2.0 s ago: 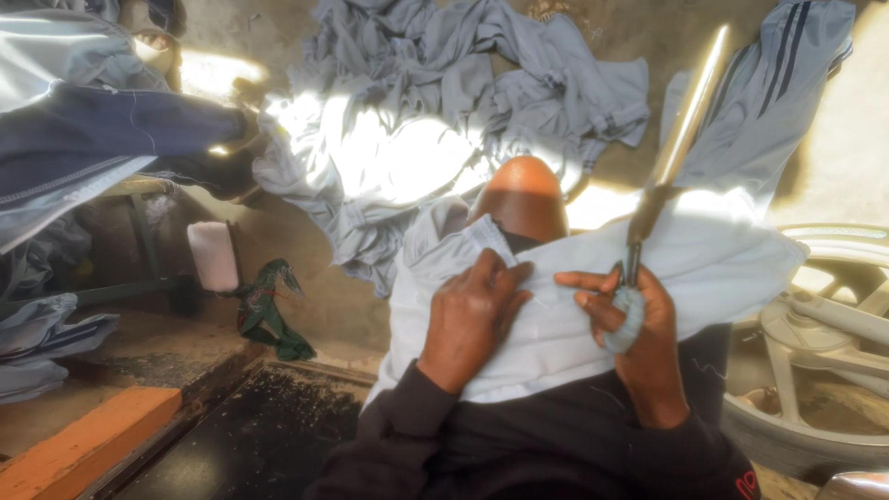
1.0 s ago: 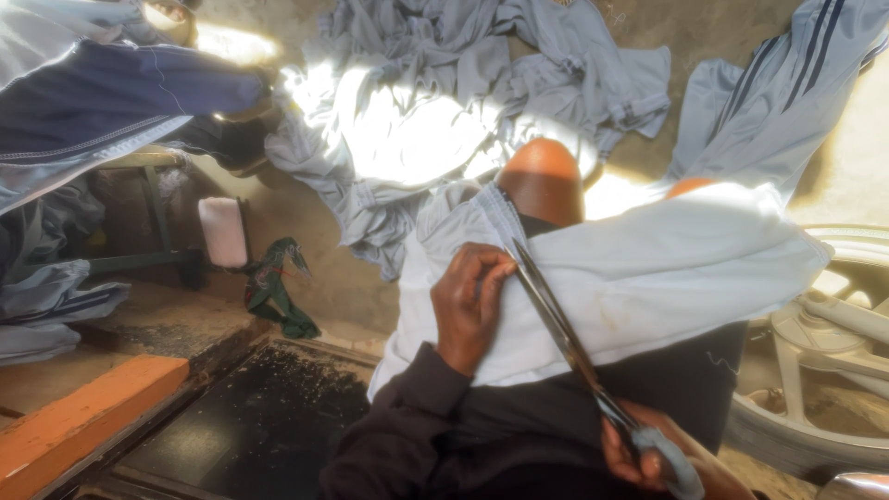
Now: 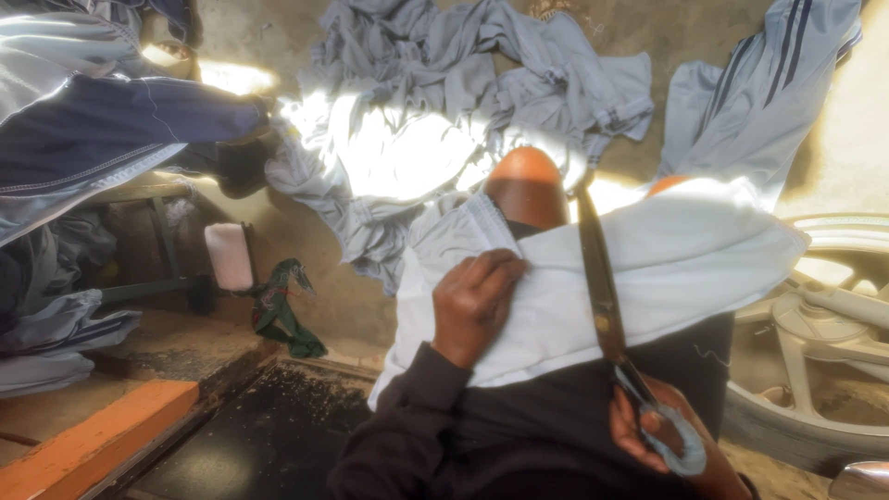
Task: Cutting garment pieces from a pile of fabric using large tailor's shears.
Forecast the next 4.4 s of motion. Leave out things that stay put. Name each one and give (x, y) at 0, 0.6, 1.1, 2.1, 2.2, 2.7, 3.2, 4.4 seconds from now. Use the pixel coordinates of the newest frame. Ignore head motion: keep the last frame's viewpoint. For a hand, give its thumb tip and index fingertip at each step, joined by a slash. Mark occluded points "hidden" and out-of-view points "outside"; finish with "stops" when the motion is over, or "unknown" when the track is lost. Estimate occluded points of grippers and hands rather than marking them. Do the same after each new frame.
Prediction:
large tailor's shears: (611, 340) (593, 381) (569, 363) (554, 170) (543, 165) (574, 161) (584, 169) (664, 176)
pale blue track pants, inside out: (576, 285) (564, 285) (559, 287) (559, 296) (560, 294) (568, 287) (563, 290) (573, 284)
left hand: (516, 267)/(520, 264) (493, 265)/(500, 265) (497, 271)/(499, 272) (473, 263)/(478, 266) (483, 266)/(484, 263) (526, 250)/(520, 253) (472, 232)/(478, 212) (527, 259)/(520, 246)
right hand: (647, 422)/(630, 422) (668, 481)/(644, 478) (613, 455)/(596, 442) (509, 270)/(551, 254) (514, 268)/(549, 251) (535, 273)/(567, 261) (543, 282)/(574, 270) (566, 307)/(590, 306)

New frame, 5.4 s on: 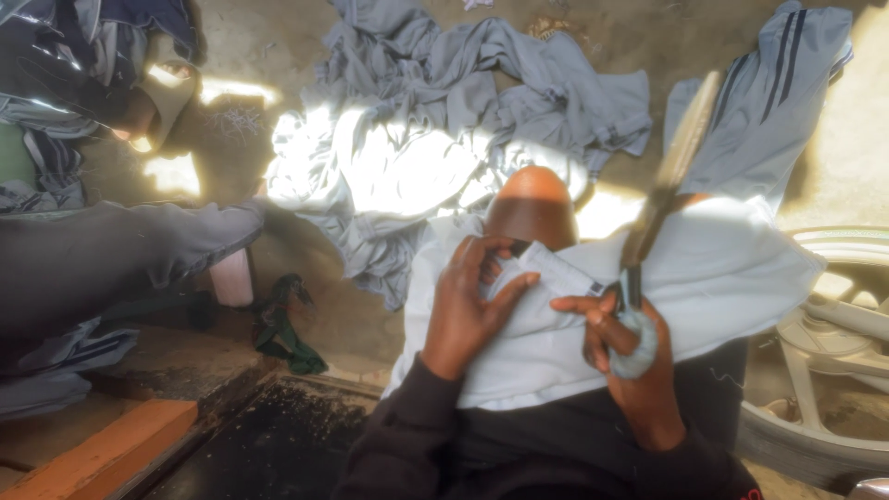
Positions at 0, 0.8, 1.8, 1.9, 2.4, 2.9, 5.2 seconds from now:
large tailor's shears: (656, 211) (626, 175) outside outside (693, 169) (730, 203) (881, 361)
pale blue track pants, inside out: (576, 306) (584, 311) (590, 310) (602, 313) (616, 301) (610, 312) (601, 309)
left hand: (531, 272)/(510, 248) (483, 208)/(484, 201) (506, 287)/(505, 278) (557, 295)/(540, 265) (570, 302)/(591, 278) (507, 325)/(488, 323) (510, 345)/(483, 320)
right hand: (591, 310)/(605, 310) (565, 283)/(595, 273) (769, 327)/(801, 344) (766, 328)/(800, 342) (624, 291)/(645, 286) (642, 312)/(657, 306) (832, 373)/(858, 359)

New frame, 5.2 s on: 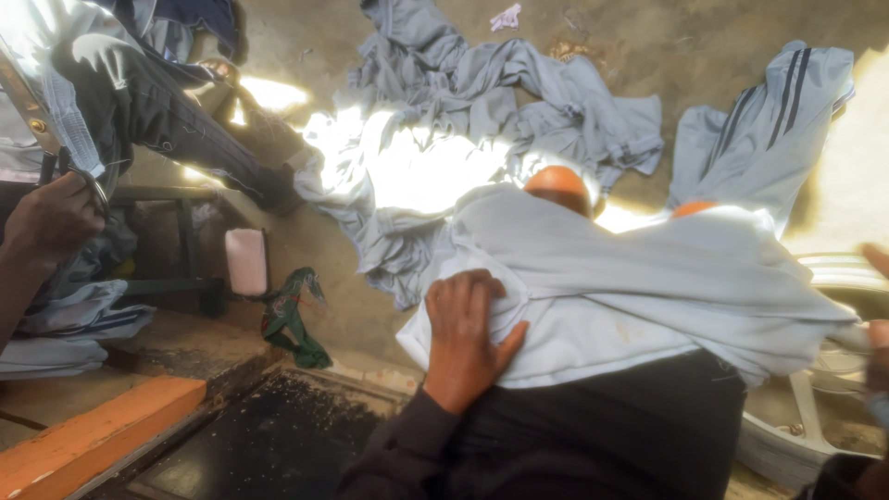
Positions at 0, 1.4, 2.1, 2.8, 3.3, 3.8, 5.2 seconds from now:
large tailor's shears: (864, 336) (590, 174) (630, 311) (579, 396) (574, 383) (571, 380) (596, 204)
pale blue track pants, inside out: (611, 292) (594, 277) (593, 280) (605, 280) (600, 279) (603, 279) (585, 279)
left hand: (525, 324)/(501, 298) (528, 286)/(525, 267) (509, 260)/(506, 267) (506, 268)/(502, 273) (513, 271)/(512, 268) (501, 269)/(504, 276) (484, 326)/(477, 272)
right hand: (821, 348)/(844, 335) (572, 273)/(593, 263) (669, 418)/(650, 403) (657, 486)/(618, 488) (637, 469)/(610, 473) (629, 464)/(603, 471) (567, 298)/(597, 288)

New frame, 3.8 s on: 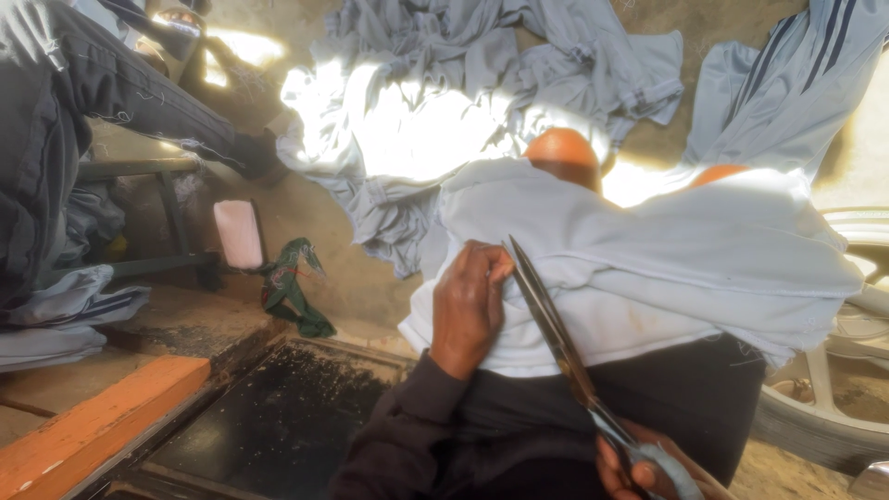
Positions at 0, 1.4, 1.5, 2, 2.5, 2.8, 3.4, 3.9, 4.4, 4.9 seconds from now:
large tailor's shears: (578, 375) (611, 183) (603, 191) (741, 51) outside (863, 291) (613, 111) (618, 110) (607, 108) (605, 107)
pale blue track pants, inside out: (618, 272) (596, 272) (595, 272) (591, 265) (677, 249) (630, 308) (623, 252) (609, 247) (581, 241) (576, 241)
left hand: (500, 262)/(504, 267) (482, 325)/(472, 265) (477, 326)/(466, 266) (554, 354)/(572, 313) (372, 470)/(430, 463) (468, 346)/(477, 317) (510, 290)/(428, 235) (393, 220)/(394, 220) (479, 251)/(465, 225) (489, 275)/(487, 284)
right hand: (640, 474)/(611, 470) (576, 292)/(610, 281) (576, 294)/(606, 279) (659, 184)/(709, 178) outside (815, 412)/(833, 359) (574, 201)/(585, 198) stops

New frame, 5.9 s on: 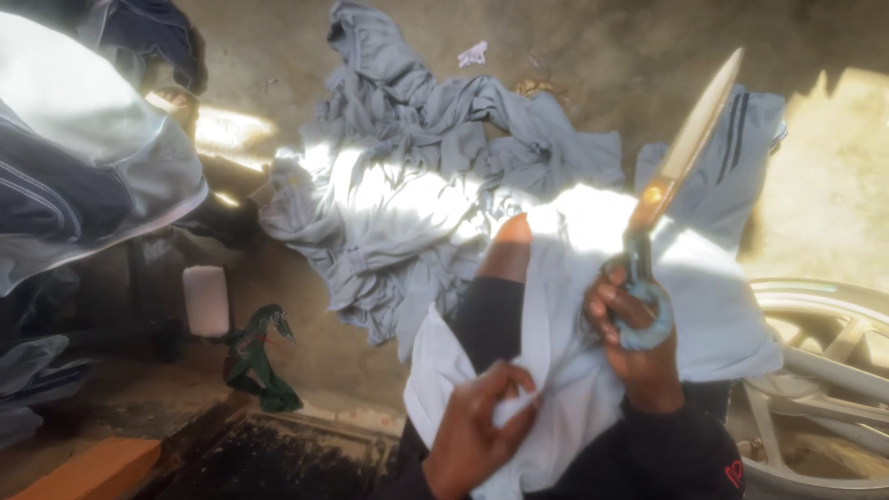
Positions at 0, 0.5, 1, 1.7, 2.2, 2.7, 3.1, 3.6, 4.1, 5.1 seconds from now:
large tailor's shears: (656, 197) (616, 248) (643, 289) (674, 277) (647, 263) (717, 311) (787, 358) (578, 287) (574, 285) (551, 242)
pale blue track pants, inside out: (597, 319) (619, 344) (580, 354) (612, 361) (603, 405) (706, 354) (593, 371) (574, 353) (569, 342) (569, 343)
left hand: (530, 401)/(528, 391) (535, 325)/(512, 283) (473, 405)/(457, 402) (536, 341)/(540, 328) (521, 444)/(532, 418) (548, 354)/(563, 364) (523, 410)/(506, 401) (491, 367)/(472, 350) (506, 343)/(501, 340) (521, 356)/(495, 320)
right hand: (598, 291)/(611, 287) (565, 311)/(567, 326) (602, 359)/(607, 360) (607, 362)/(622, 361) (657, 348)/(655, 312) unknown

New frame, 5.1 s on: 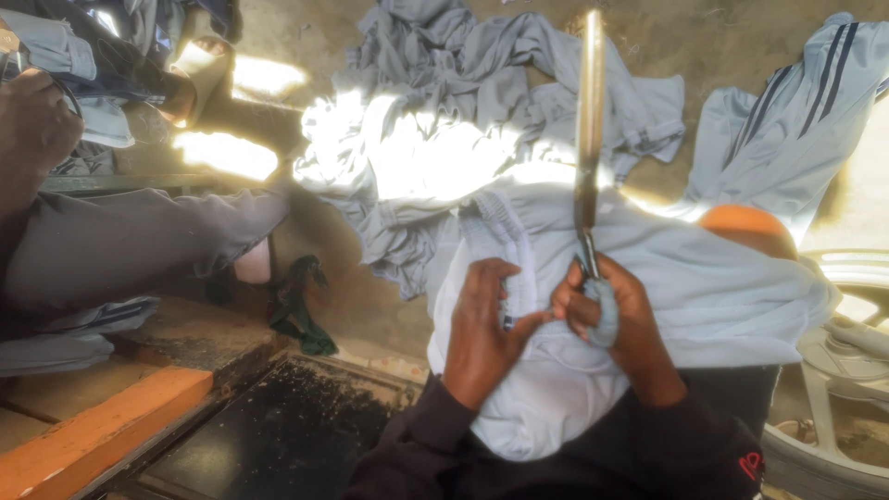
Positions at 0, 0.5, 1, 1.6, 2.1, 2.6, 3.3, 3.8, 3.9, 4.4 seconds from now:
large tailor's shears: (586, 187) (587, 193) (585, 297) (578, 372) (613, 371) (584, 379) (601, 343) (593, 354) (590, 366) (570, 362)
pale blue track pants, inside out: (597, 299) (592, 281) (585, 287) stops
left hand: (544, 310)/(518, 271) (528, 246)/(523, 245) (496, 244)/(503, 248) (500, 245)/(502, 251) (513, 247)/(513, 246) (499, 246)/(506, 253) (489, 243)/(499, 238) (500, 241)/(508, 243) stops
right hand: (560, 299)/(569, 286) (562, 287)/(571, 274) (624, 384)/(614, 388) (632, 451)/(615, 467) (675, 472)/(652, 478) (651, 464)/(627, 475) (632, 421)/(624, 440) (638, 441)/(626, 457) (648, 450)/(630, 467) (625, 439)/(612, 459)

